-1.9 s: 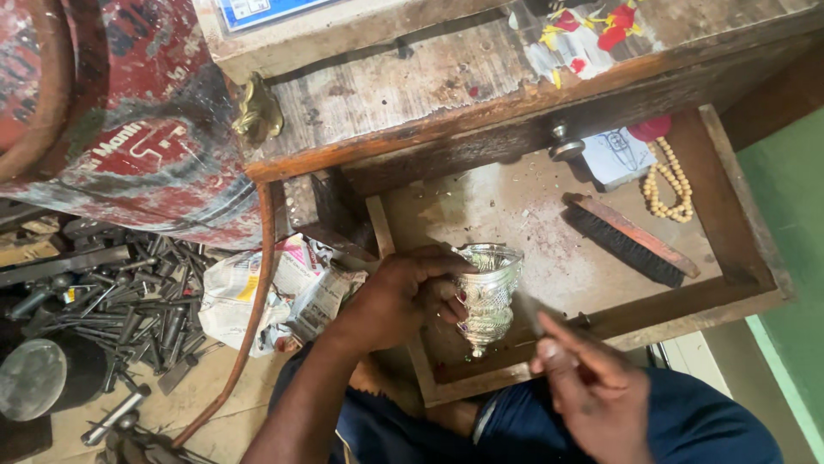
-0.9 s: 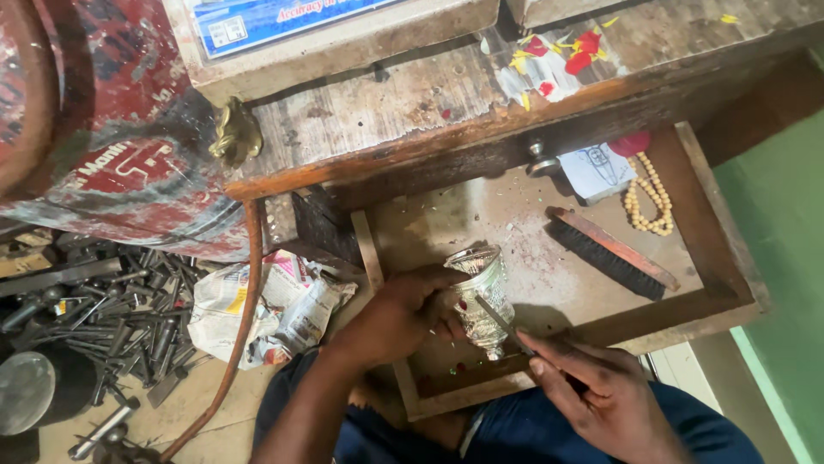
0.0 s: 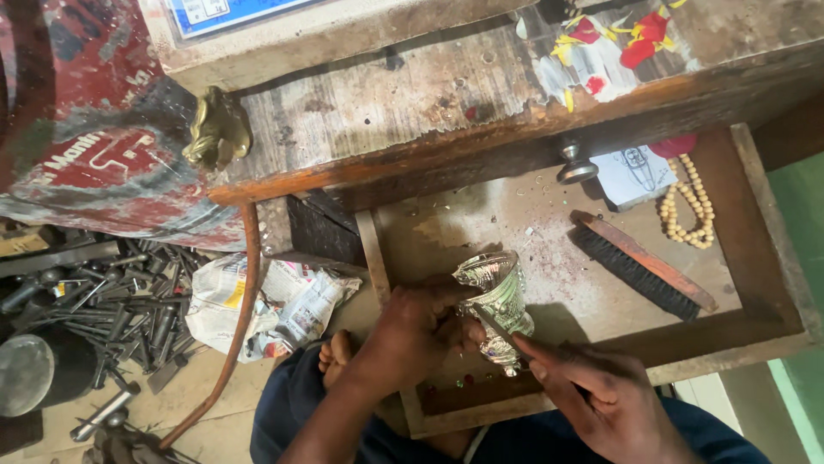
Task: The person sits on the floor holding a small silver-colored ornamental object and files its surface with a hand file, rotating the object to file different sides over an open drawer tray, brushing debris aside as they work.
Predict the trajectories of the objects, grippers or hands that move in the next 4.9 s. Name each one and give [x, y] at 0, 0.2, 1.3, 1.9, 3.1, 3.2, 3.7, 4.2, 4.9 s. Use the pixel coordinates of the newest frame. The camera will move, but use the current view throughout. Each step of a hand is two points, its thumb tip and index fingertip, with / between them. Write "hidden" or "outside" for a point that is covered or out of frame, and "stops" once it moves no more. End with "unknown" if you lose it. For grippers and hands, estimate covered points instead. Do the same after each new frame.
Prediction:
metal hand file: [502, 333] [498, 336] [497, 337] [487, 334] [491, 323] [498, 324] [498, 327] [491, 323] [519, 327]
left hand: [465, 323]/[488, 292] [466, 322]/[485, 297] [467, 331]/[475, 305] [465, 345]/[472, 305] [485, 336]/[489, 300] [486, 332]/[489, 301] [479, 331]/[488, 301] [485, 335]/[487, 302] [481, 330]/[499, 314]
right hand: [545, 379]/[529, 336] [539, 380]/[521, 337] [526, 380]/[522, 342] [536, 378]/[502, 335] [549, 368]/[505, 324] [545, 365]/[503, 318] [552, 369]/[514, 327] [557, 367]/[505, 324] [596, 360]/[542, 331]

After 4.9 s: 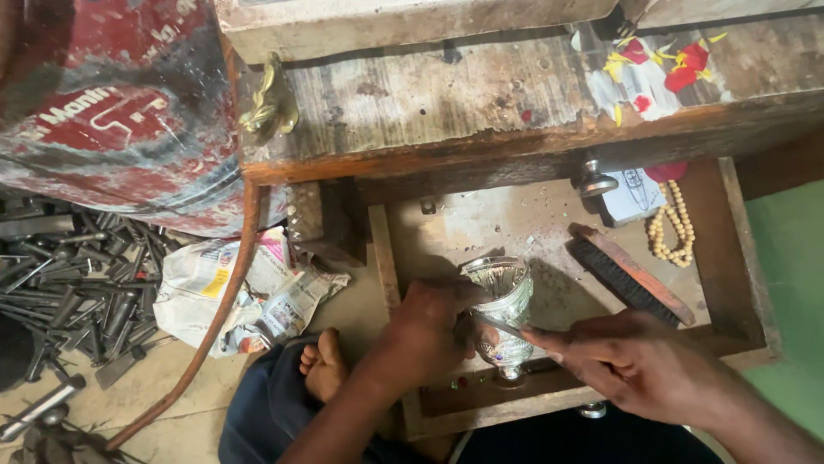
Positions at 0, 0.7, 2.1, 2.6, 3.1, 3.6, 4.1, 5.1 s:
silver ornamental crown: [502, 313] [501, 311] [498, 306] [491, 300] [497, 276] [512, 324] [509, 335] [533, 334]
metal hand file: [509, 330] [492, 322] [566, 359] [528, 343] [526, 304] [606, 381] [583, 397] [550, 362]
left hand: [474, 330]/[493, 316] [473, 330]/[492, 312] [465, 312]/[491, 295] [472, 316]/[474, 286] [474, 291]/[477, 276] [464, 325]/[474, 315] [484, 314]/[491, 296] [511, 348]/[519, 338]
right hand: [579, 364]/[532, 335] [542, 360]/[501, 324] [590, 401]/[576, 369] [537, 375]/[530, 338] [540, 343]/[532, 308] [633, 427]/[634, 384] [607, 454]/[603, 414] [572, 408]/[566, 370]

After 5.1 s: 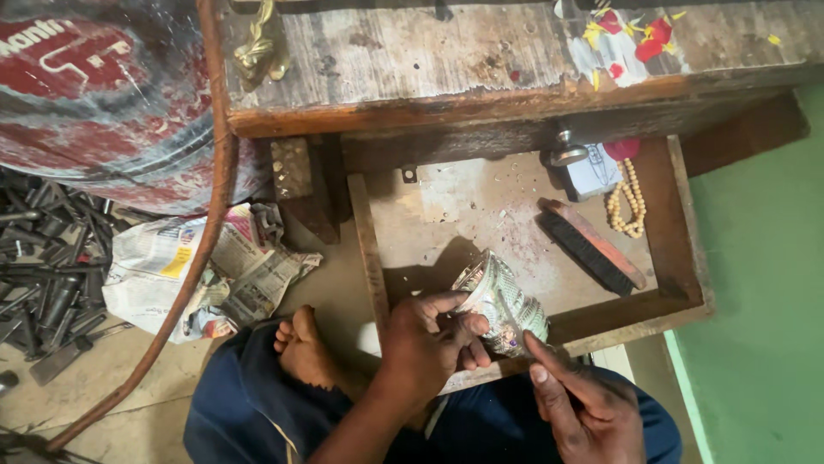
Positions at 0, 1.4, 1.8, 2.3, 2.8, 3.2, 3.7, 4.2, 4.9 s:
metal hand file: [518, 330] [490, 346] [496, 356] [502, 347] [493, 338] [501, 346] [496, 360] [493, 372] [498, 348]
left hand: [481, 319]/[488, 310] [471, 329]/[478, 318] [466, 337]/[478, 318] [470, 332]/[480, 311] [458, 336]/[476, 310] [468, 336]/[475, 314] [451, 343]/[467, 314] [463, 331]/[472, 315] [467, 335]/[480, 315]
right hand: [538, 371]/[533, 336] [523, 391]/[508, 356] [528, 394]/[514, 366] [569, 382]/[540, 355] [534, 386]/[515, 350] [548, 399]/[517, 352] [516, 389]/[503, 360] [524, 413]/[523, 390] [539, 389]/[521, 354]

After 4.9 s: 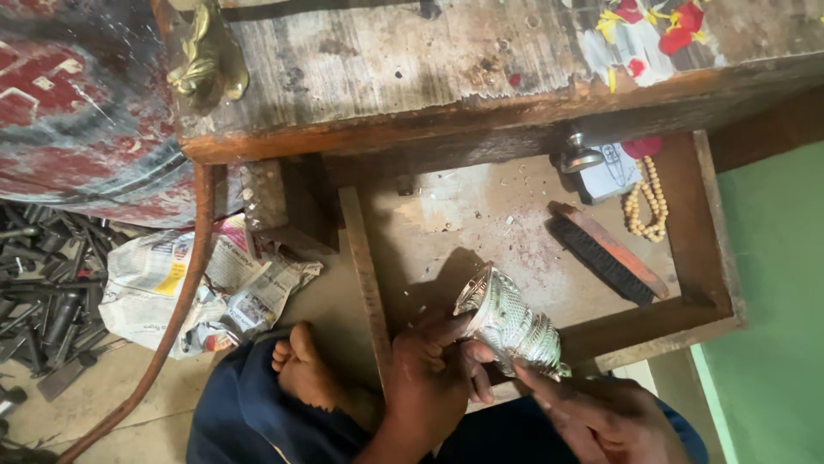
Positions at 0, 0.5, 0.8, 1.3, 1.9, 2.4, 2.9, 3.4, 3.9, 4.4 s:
silver ornamental crown: [511, 324] [509, 323] [505, 321] [504, 319] [508, 324] [497, 309] [507, 319] [509, 326] [506, 329] [502, 332]
metal hand file: [509, 360] [510, 361] [496, 348] [498, 350] [560, 343] [572, 339] [546, 361] [495, 352] [483, 355] [476, 361]
left hand: [476, 345]/[489, 324] [469, 352]/[486, 326] [466, 350]/[485, 329] [468, 352]/[484, 333] [461, 350]/[480, 322] [463, 332]/[469, 311] [480, 334]/[480, 339] [482, 337]/[479, 350] [477, 351]/[477, 366] [460, 356]/[470, 362]
right hand: [553, 404]/[533, 368] [568, 406]/[543, 360] [538, 396]/[515, 349] [547, 419]/[517, 368] [615, 383]/[583, 361] [624, 388]/[602, 353] [585, 410]/[572, 375] [519, 401]/[513, 366] [519, 402]/[508, 377] [509, 406]/[501, 377]

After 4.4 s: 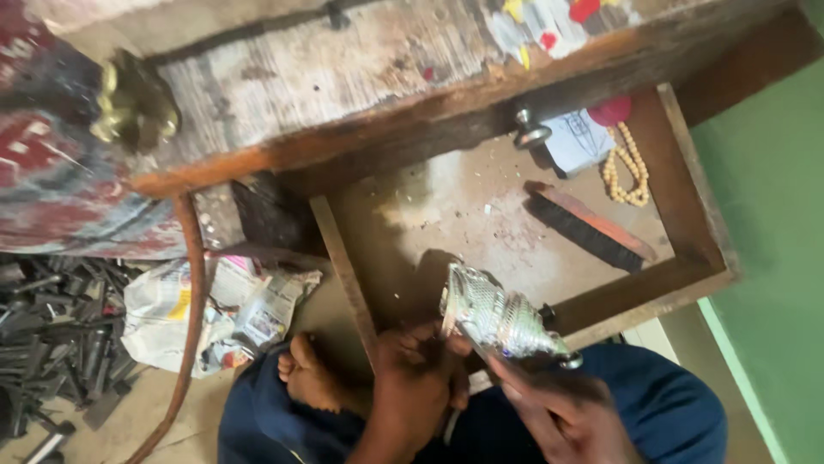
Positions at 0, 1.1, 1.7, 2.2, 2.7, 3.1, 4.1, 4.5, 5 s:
right hand: [513, 387]/[502, 359] [527, 387]/[508, 361] [518, 397]/[504, 364] [512, 379]/[500, 357] [529, 391]/[511, 361] [520, 392]/[510, 365] [513, 391]/[503, 363] [513, 392]/[502, 369] [513, 392]/[509, 376]

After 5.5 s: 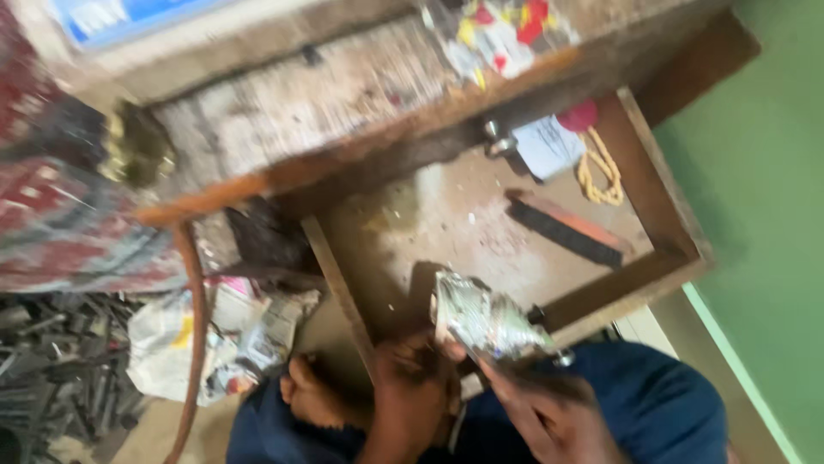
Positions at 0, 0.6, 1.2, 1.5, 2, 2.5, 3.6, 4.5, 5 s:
silver ornamental crown: [487, 318] [481, 313] [483, 313] [487, 308] [480, 305] [469, 286] [469, 332] [472, 329] [463, 283]
metal hand file: [470, 351] [480, 356] [573, 388] [605, 408] [561, 444] hidden hidden hidden hidden
left hand: [459, 342]/[464, 352] [458, 333]/[460, 347] [454, 336]/[463, 342] [460, 329]/[466, 342] [457, 324]/[469, 329] [428, 270]/[444, 294] [489, 278]/[479, 281] [475, 260]/[478, 266] [451, 291]/[435, 232]
right hand: [510, 394]/[495, 366] [514, 388]/[503, 366] [608, 408]/[598, 384] [598, 413]/[590, 390] [593, 435]/[585, 413] [564, 395]/[556, 374] [521, 281]/[504, 276] [523, 270]/[506, 270] [517, 274]/[507, 264]

